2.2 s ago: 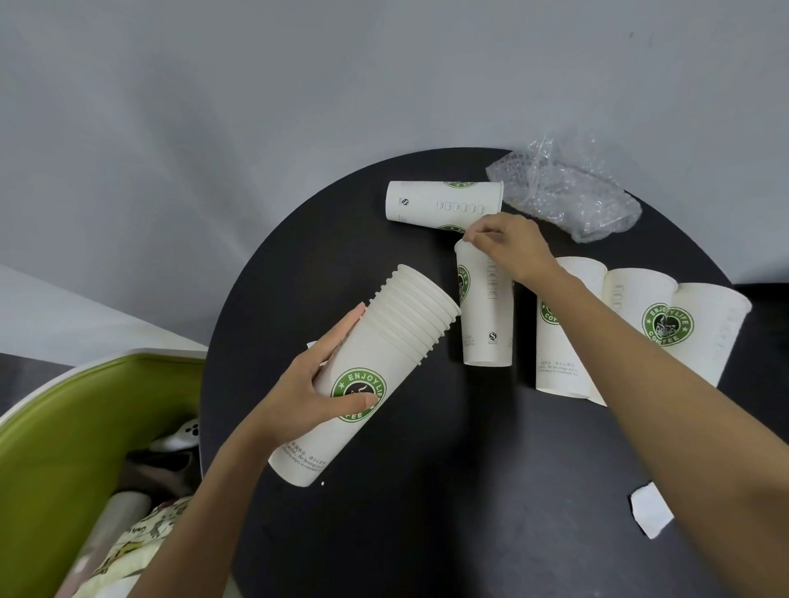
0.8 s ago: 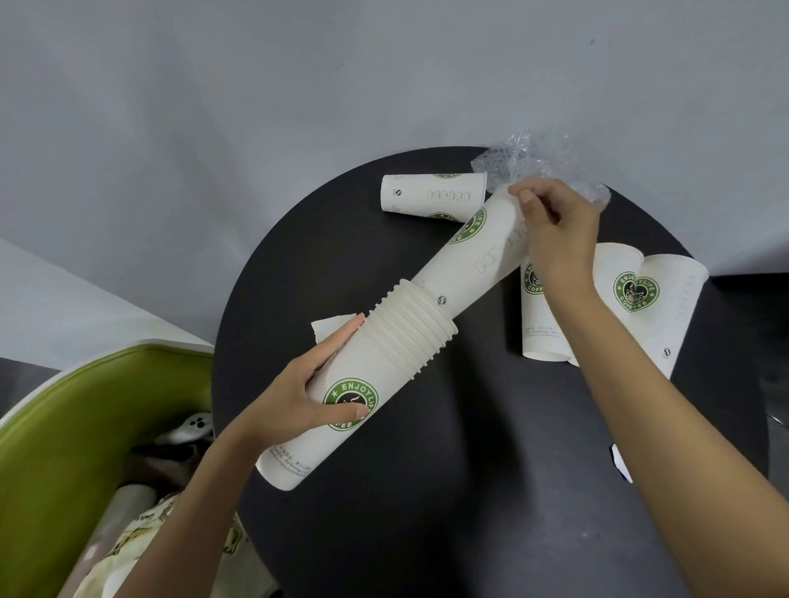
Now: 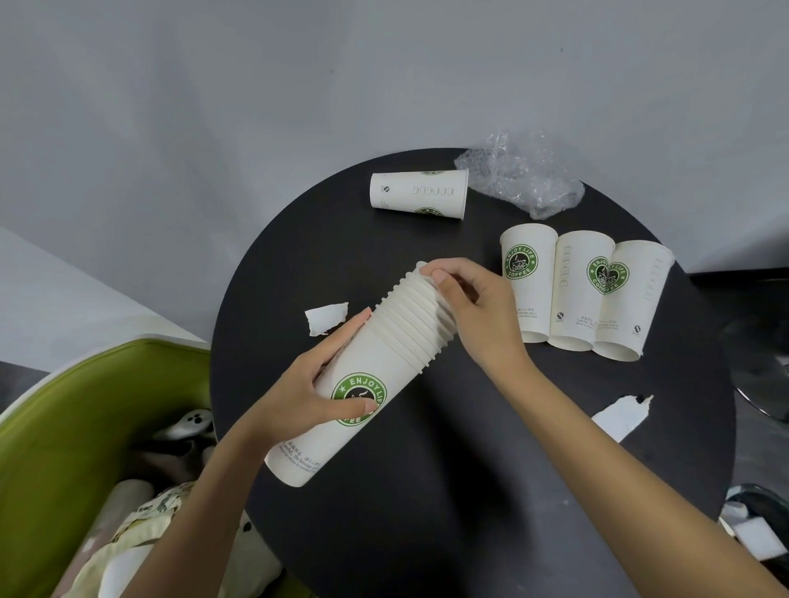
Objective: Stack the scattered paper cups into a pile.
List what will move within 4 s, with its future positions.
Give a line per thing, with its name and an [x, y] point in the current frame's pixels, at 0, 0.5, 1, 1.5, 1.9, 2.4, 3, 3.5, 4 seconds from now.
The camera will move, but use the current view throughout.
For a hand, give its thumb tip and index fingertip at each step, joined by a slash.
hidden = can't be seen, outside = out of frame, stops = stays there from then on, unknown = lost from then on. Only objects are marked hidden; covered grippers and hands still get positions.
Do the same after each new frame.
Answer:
stack of white paper cups: [362, 380] [366, 386] [386, 382] [409, 362] [422, 345] [423, 324] [413, 326] [392, 349] [399, 371]
white paper cup with green logo: [432, 286] [434, 297] [452, 293] hidden hidden hidden hidden hidden hidden
white paper cup with green logo: [528, 281] [528, 281] [528, 281] [528, 281] [528, 281] [528, 281] [527, 277] [526, 258] [524, 247]
left hand: [372, 405]/[369, 316] [375, 413]/[377, 323] [396, 409]/[396, 319] [415, 387]/[407, 303] [428, 369]/[421, 288] [428, 347]/[421, 270] [417, 349]/[410, 272] [398, 374]/[393, 294] [402, 401]/[404, 315]
right hand: [438, 276]/[420, 272] [441, 290]/[421, 284] [459, 287]/[440, 286] [516, 250]/[498, 254] [539, 219]/[524, 225] [523, 211]/[517, 215] [508, 226]/[500, 231] [551, 203]/[536, 204] [571, 194]/[554, 190]

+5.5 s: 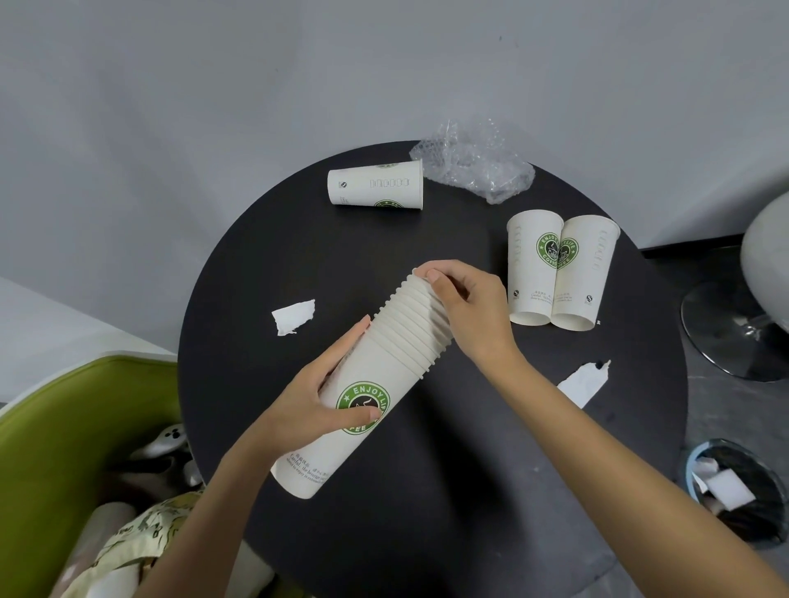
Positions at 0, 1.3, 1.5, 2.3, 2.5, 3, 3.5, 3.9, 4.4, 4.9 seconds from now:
stack of white paper cups: [367, 387] [430, 347] [433, 337] [422, 326] [415, 328] [390, 340] [399, 351] [402, 359] [404, 363] [420, 361]
white paper cup with green logo: [533, 266] [533, 266] [533, 266] [532, 267] [524, 265] [524, 237] [498, 232] [477, 249] [470, 268] [480, 265]
left hand: [377, 417]/[371, 323] [446, 364]/[441, 278] [449, 352]/[438, 268] [437, 341]/[424, 263] [429, 344]/[419, 266] [403, 360]/[400, 276] [411, 375]/[410, 286] [416, 379]/[410, 290] [423, 385]/[416, 292] [445, 372]/[433, 284]
right hand: [434, 274]/[415, 273] [519, 234]/[505, 238] [533, 214]/[520, 218] [508, 216]/[502, 224] [511, 207]/[502, 215] [556, 178]/[541, 180] [526, 192]/[511, 187] [477, 233]/[462, 230] [464, 254]/[448, 249] [473, 249]/[457, 245]

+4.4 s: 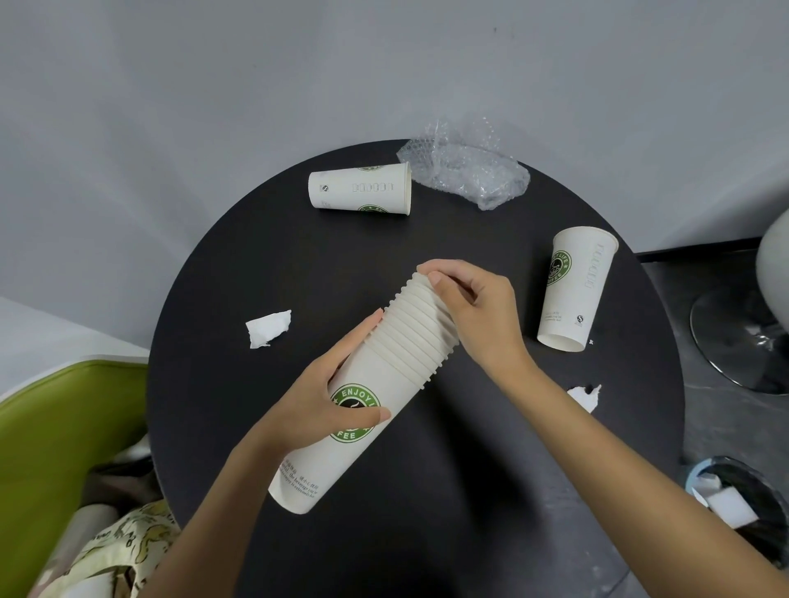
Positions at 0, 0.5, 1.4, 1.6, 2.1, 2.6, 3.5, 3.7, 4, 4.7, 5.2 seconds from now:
stack of white paper cups: [367, 393] [384, 391] [430, 352] [429, 353] [416, 358] [395, 371] [353, 414] [349, 416] [347, 415] [338, 411] [331, 393]
white paper cup with green logo: [576, 287] [576, 287] [576, 287] [581, 283] [581, 290] [552, 265] [491, 266] [473, 278] [436, 296] [406, 304] [386, 284]
left hand: [387, 416]/[383, 315] [412, 403]/[402, 307] [447, 366]/[439, 279] [445, 368]/[436, 282] [431, 372]/[425, 286] [410, 387]/[411, 299] [366, 433]/[371, 339] [362, 433]/[367, 338] [361, 432]/[364, 337] [359, 423]/[356, 328] [350, 402]/[344, 313]
right hand: [436, 275]/[419, 270] [446, 269]/[429, 265] [569, 219]/[556, 222] [573, 223]/[562, 226] [573, 231]/[559, 238] [585, 213]/[566, 212] [550, 209]/[531, 202] [523, 228]/[505, 220] [460, 267]/[442, 263] [421, 295]/[400, 285] [405, 281]/[381, 273]

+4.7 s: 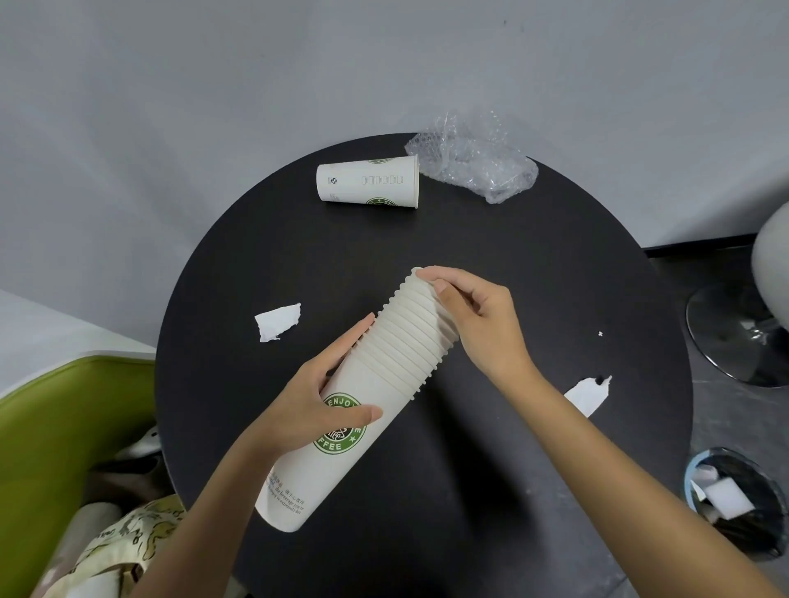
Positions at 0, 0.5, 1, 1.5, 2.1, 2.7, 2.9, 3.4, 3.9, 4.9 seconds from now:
stack of white paper cups: [357, 402] [349, 384] [342, 350] [327, 319] [310, 320] [299, 348] [296, 356] [316, 381] [323, 399] [318, 393]
white paper cup with green logo: [434, 291] [415, 278] hidden hidden hidden hidden hidden hidden hidden hidden
white paper cup with green logo: [369, 181] [369, 181] [369, 181] [369, 181] [370, 189] [418, 195] [420, 220] [413, 253] [401, 280] [376, 257]
left hand: [378, 413]/[374, 319] [368, 393]/[361, 304] [356, 358]/[343, 283] [342, 328]/[325, 257] [325, 328]/[310, 262] [314, 362]/[303, 281] [310, 373]/[301, 288] [330, 401]/[323, 309] [338, 417]/[328, 324] [341, 407]/[318, 313]
right hand: [440, 285]/[418, 275] [422, 271]/[399, 264] [442, 208]/[426, 201] [415, 177]/[404, 172] [406, 180]/[391, 172] [476, 172]/[456, 163] [476, 188]/[454, 184] [426, 237]/[403, 244] [400, 275]/[381, 279] [385, 257]/[365, 239]

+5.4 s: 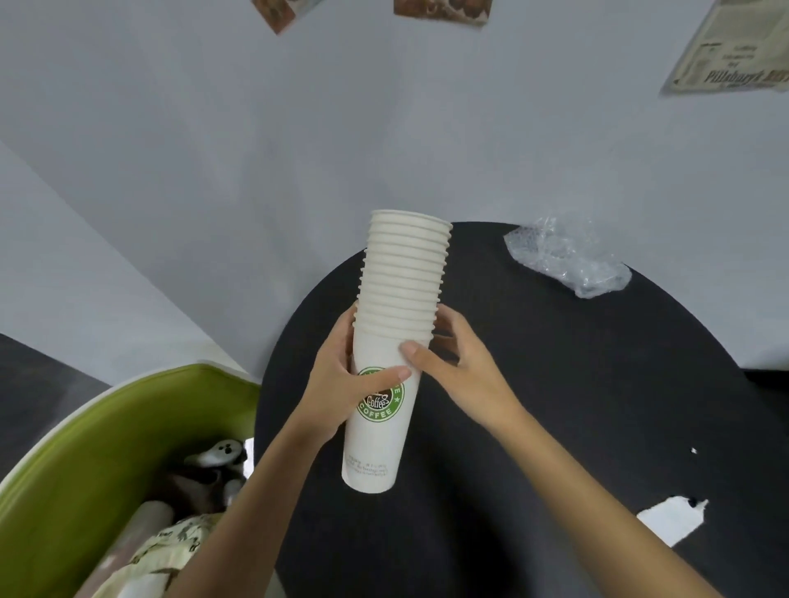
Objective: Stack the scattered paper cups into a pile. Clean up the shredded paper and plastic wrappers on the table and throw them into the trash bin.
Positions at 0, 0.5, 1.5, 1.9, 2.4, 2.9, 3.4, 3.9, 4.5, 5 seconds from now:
stack of white paper cups: [392, 351] [361, 273] [351, 235] [349, 236] stops
small white paper scrap: [371, 363] [371, 363] [371, 363] [371, 363] [371, 363] [371, 363] [371, 363] [371, 363] [371, 363] [387, 375]
left hand: [409, 372]/[384, 312] [373, 300]/[349, 245] [361, 271]/[335, 226] [359, 274]/[334, 230] [359, 271]/[331, 227] [317, 274]/[314, 258] [344, 341]/[349, 330] [360, 389]/[367, 376] [372, 364]/[379, 351] [375, 376]/[385, 368]
right hand: [405, 346]/[422, 302] [355, 278]/[379, 223] [351, 251]/[365, 209] [349, 255]/[365, 212] [347, 257]/[366, 214] [392, 258]/[397, 240] [429, 334]/[424, 322] [435, 405]/[431, 391] [447, 416]/[443, 401] [462, 417]/[457, 402]

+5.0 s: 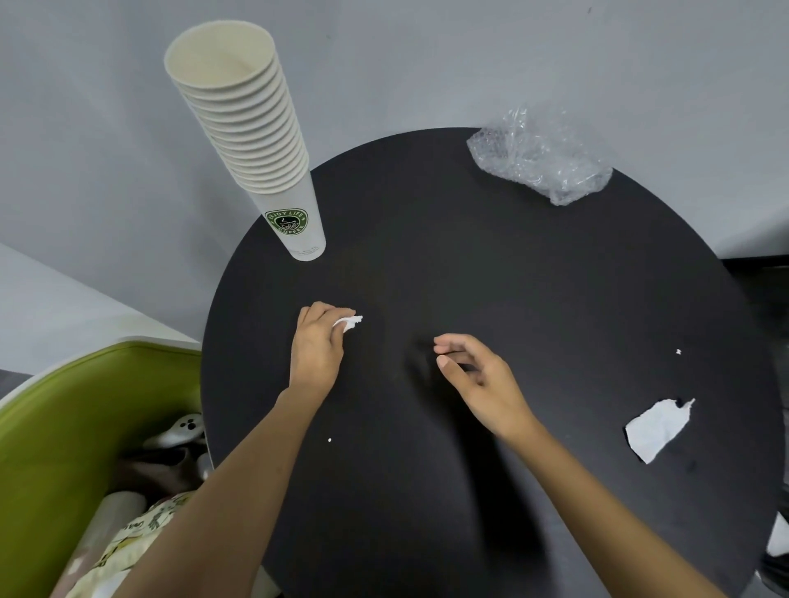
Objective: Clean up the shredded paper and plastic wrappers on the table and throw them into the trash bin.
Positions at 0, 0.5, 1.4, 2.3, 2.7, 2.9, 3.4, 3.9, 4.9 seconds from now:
small white paper scrap: [349, 323] [363, 337] [542, 395] [609, 394] [587, 391] [580, 389] [568, 374] [528, 322] [521, 316]
larger white paper scrap: [657, 428] [657, 428] [657, 428] [657, 428] [657, 428] [653, 432] [648, 427] [638, 329] [565, 189]
left hand: [337, 326]/[348, 315] [362, 328]/[368, 329] [536, 380]/[556, 386] [603, 381]/[608, 381] [582, 375]/[587, 375] [574, 374]/[580, 376] [563, 364]/[568, 363] [520, 308]/[524, 302] [510, 305]/[517, 298]
right hand: [441, 359]/[434, 342] [466, 370]/[453, 359] [666, 411]/[659, 400] [707, 375]/[705, 368] [657, 419]/[646, 387] [647, 430]/[638, 391] [645, 415]/[650, 420] [641, 320]/[641, 328] [566, 183]/[565, 187]

